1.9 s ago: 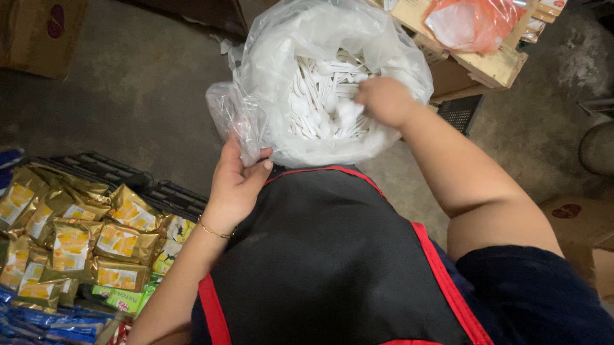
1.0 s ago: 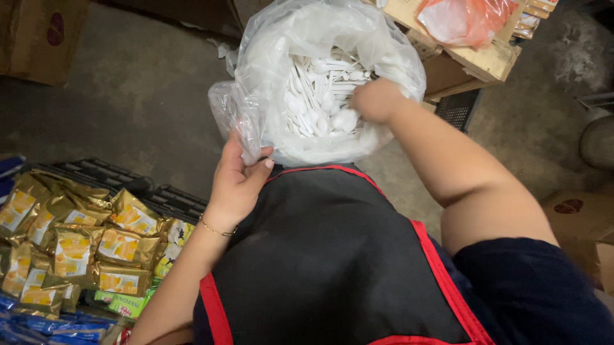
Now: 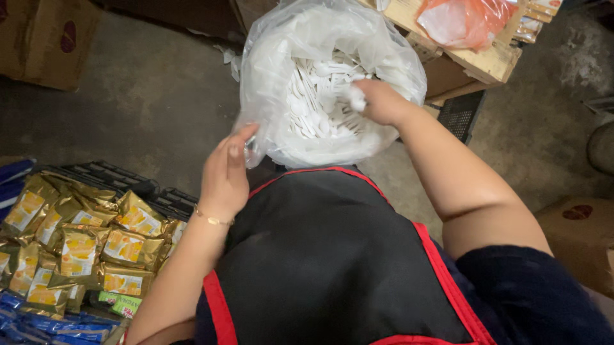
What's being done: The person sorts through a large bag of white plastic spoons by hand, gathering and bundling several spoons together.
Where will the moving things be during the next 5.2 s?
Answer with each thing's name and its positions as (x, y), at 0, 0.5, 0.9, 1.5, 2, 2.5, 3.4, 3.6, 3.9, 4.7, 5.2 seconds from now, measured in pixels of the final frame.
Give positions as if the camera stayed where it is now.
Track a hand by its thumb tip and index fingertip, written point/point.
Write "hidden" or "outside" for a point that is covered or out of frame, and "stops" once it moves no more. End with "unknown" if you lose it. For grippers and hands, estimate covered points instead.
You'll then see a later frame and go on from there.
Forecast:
small clear plastic bag: (253, 132) (299, 104) (302, 100) (328, 113) (332, 102) (316, 109) (328, 105) (337, 108) (319, 100) (296, 114) (276, 121)
bunch of white plastic spoons: (355, 97) (332, 114) (317, 119) (331, 121) (339, 108) (332, 109) (335, 109) (342, 109) (323, 103) (298, 114) hidden
left hand: (238, 148)/(251, 131) (304, 143)/(304, 101) (299, 134)/(305, 117) (315, 125)/(327, 108) (317, 84)/(326, 68) (288, 92)/(284, 79) (306, 106)/(303, 101) (313, 117)/(309, 106) (309, 123)/(292, 86) (304, 122)/(285, 104) (262, 118)/(255, 103)
right hand: (357, 108)/(347, 93) (302, 113)/(312, 89) (297, 132)/(295, 113) (328, 138)/(321, 114) (340, 121)/(343, 104) (339, 114)/(329, 106) (334, 113)/(333, 100) (357, 94)/(340, 89) (352, 85)/(339, 80) (301, 122)/(303, 102) (331, 84)/(325, 80)

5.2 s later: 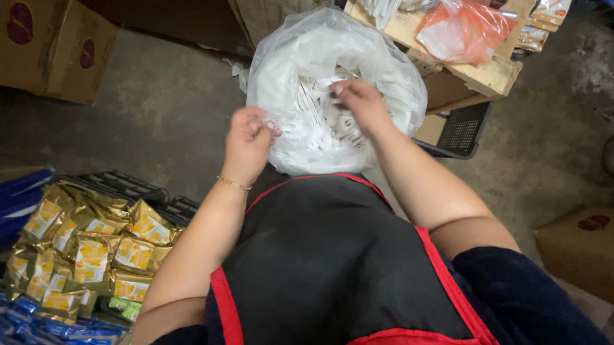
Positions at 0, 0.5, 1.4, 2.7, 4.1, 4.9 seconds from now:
small clear plastic bag: (283, 130) (277, 140) (280, 145) (282, 145) (286, 143) (287, 137)
bunch of white plastic spoons: hidden hidden hidden (336, 82) (332, 95) (338, 106)
left hand: (269, 127)/(263, 113) (273, 139)/(266, 128) (273, 145)/(267, 140) (275, 144)/(270, 140) (279, 142)/(274, 139) (280, 136)/(275, 134)
right hand: (337, 95)/(331, 90) (350, 111)/(351, 102) (339, 94)/(340, 82) (342, 94)/(340, 77) (341, 103)/(335, 101) (350, 114)/(345, 110)

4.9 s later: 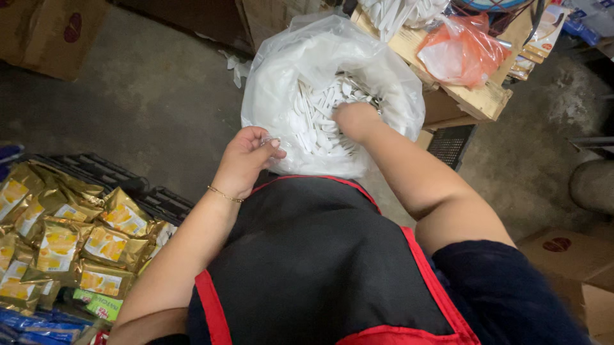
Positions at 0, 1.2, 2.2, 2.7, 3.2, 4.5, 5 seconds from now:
small clear plastic bag: (282, 143) (280, 144) (278, 145) (302, 143) (319, 124) (298, 121) (300, 117)
bunch of white plastic spoons: (335, 114) (335, 110) (333, 116) (524, 91) (346, 102) (325, 89) (308, 104)
left hand: (275, 141)/(270, 138) (272, 143)/(269, 140) (270, 142)/(266, 138) (293, 136)/(288, 132) (319, 111)/(311, 105) (303, 111)/(313, 96) (292, 112)/(304, 91)
right hand: (345, 123)/(341, 119) (345, 118)/(340, 109) (340, 117)/(340, 117) (463, 124)/(477, 112) (339, 104)/(330, 106) (306, 89)/(307, 86) (315, 114)/(315, 96)

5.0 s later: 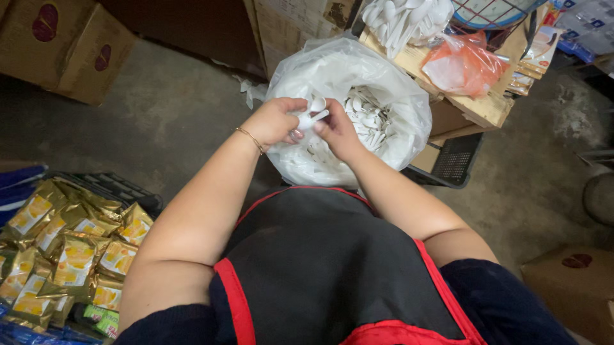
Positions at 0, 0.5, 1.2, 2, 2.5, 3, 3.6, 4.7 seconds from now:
small clear plastic bag: (303, 129) (309, 138) (305, 144) (284, 157) stops
bunch of white plastic spoons: (311, 117) (310, 136) (305, 142) (277, 158) (278, 157) stops
bunch of white plastic spoons: hidden hidden hidden hidden hidden (351, 112) (330, 125) (330, 139)
left hand: (296, 124)/(307, 106) (293, 142)/(303, 118) (290, 152)/(298, 125) (273, 171)/(278, 141) stops
right hand: (317, 126)/(316, 110) (429, 161)/(430, 129) (457, 178)/(458, 163) (341, 107)/(342, 102) (351, 140)/(341, 132) (351, 126)/(350, 116) (341, 130)/(339, 121) (342, 140)/(336, 133)

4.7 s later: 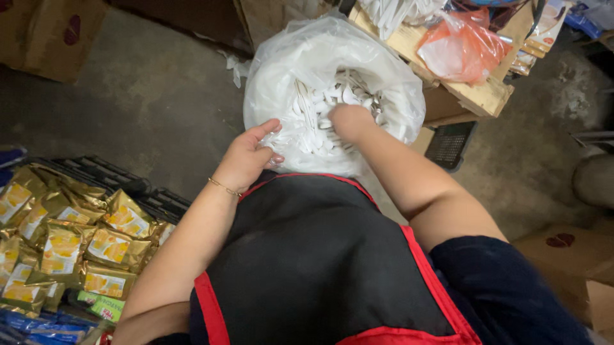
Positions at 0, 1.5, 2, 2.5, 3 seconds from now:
small clear plastic bag: (283, 141) (278, 137) (289, 137) (298, 118) (295, 120)
bunch of white plastic spoons: (327, 122) (333, 107) (333, 110) (331, 87) (321, 103)
left hand: (271, 152)/(277, 124) (266, 145)/(271, 116) (274, 145)/(279, 116) (304, 100)/(312, 92) (302, 110)/(304, 110)
right hand: (339, 123)/(333, 116) (336, 123)/(339, 108) (333, 126)/(345, 112) (327, 83)/(321, 83) (300, 112)/(302, 104)

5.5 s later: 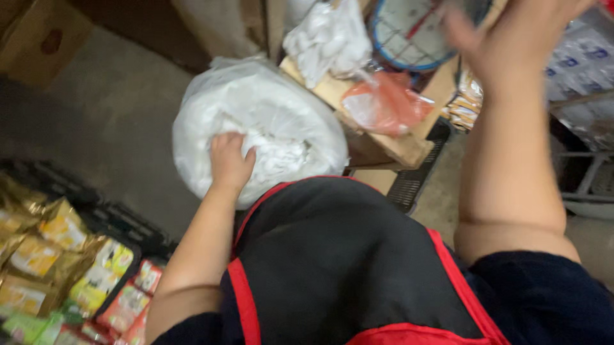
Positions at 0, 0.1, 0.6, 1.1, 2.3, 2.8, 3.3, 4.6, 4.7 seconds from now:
bunch of white plastic spoons: hidden hidden hidden hidden (160, 160) (152, 150) (117, 150) (99, 134) (100, 130)
left hand: (253, 149)/(244, 137) (249, 143)/(237, 124) (227, 148)/(205, 128) (218, 171)/(230, 149) (172, 173)/(169, 164) (150, 169)/(147, 146) (124, 156)/(126, 146) (113, 139)/(129, 139) (116, 135)/(133, 135)
right hand: (449, 28)/outside (348, 104)/(362, 67) (259, 140)/(260, 140) (250, 153)/(251, 134) (163, 157)/(161, 150) (166, 158)/(177, 154) (171, 171)/(175, 166) (190, 164)/(190, 161) (185, 157)/(182, 152)

